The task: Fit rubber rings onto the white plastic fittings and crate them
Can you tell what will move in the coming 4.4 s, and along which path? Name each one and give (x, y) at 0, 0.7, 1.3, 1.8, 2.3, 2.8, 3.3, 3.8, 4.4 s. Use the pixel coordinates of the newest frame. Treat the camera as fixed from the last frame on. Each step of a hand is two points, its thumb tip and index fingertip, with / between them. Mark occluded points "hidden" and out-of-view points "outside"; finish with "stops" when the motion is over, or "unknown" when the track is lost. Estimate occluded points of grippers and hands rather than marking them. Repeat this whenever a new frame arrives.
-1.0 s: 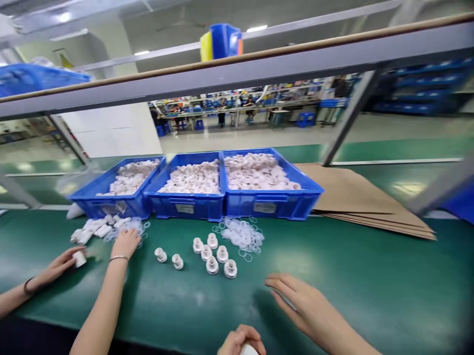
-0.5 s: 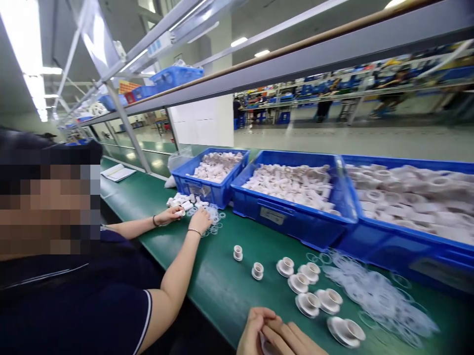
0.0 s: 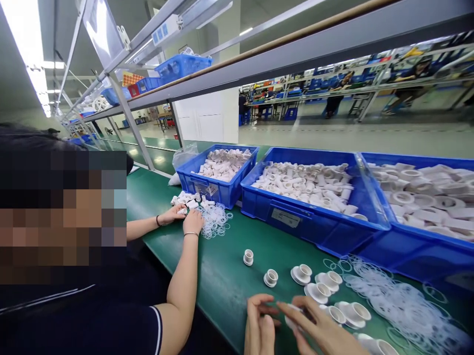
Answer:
white plastic collar: (294, 319) (275, 280) (298, 302) stops
handful of white plastic collars: hidden hidden hidden hidden (468, 180) (296, 325) (275, 322) (274, 322) (250, 313)
left hand: (264, 307)/(269, 298) (257, 301)/(258, 292) (178, 205)/(179, 208) (201, 211)/(205, 210) (254, 247)/(266, 241) (269, 286)/(304, 285) (256, 285)/(271, 279) (255, 288)/(269, 283) (236, 287)/(245, 277)
right hand: (292, 325)/(276, 307) (276, 285)/(281, 285) (410, 214)/(407, 195) (378, 216)/(369, 201) (434, 183)/(434, 184) (289, 334)/(274, 306) (279, 309)/(263, 291) (280, 290)/(266, 290) (256, 267)/(258, 269)

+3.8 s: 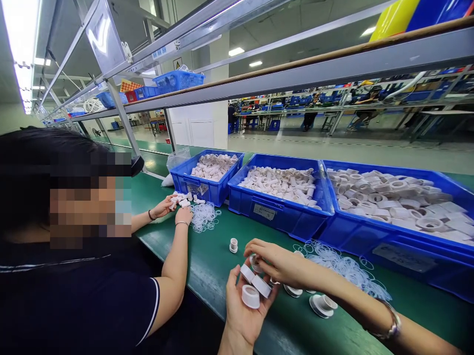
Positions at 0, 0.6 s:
handful of white plastic collars: (253, 287) (235, 286)
left hand: (239, 263)/(250, 259) (224, 265)/(231, 259)
right hand: (258, 260)/(247, 262) (240, 249)/(242, 250)

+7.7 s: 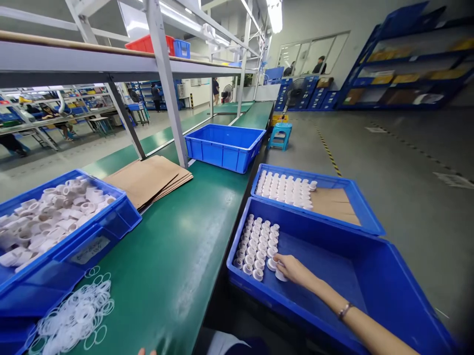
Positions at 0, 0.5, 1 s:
right hand: (278, 266)/(275, 266) (268, 276)/(269, 274) outside

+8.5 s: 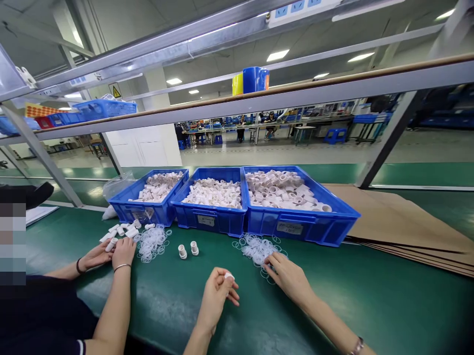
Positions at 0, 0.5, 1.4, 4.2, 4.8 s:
white plastic fitting: (229, 277) (241, 288) (249, 300) (193, 249) (193, 249)
translucent rubber ring: hidden (266, 267) (251, 298) hidden hidden
left hand: (232, 273)/(232, 278) (243, 285)/(244, 282) (249, 299)/(247, 297) (171, 260)/(180, 252) unknown
right hand: (267, 262)/(267, 266) (269, 265)/(268, 269) (252, 295)/(256, 302) unknown

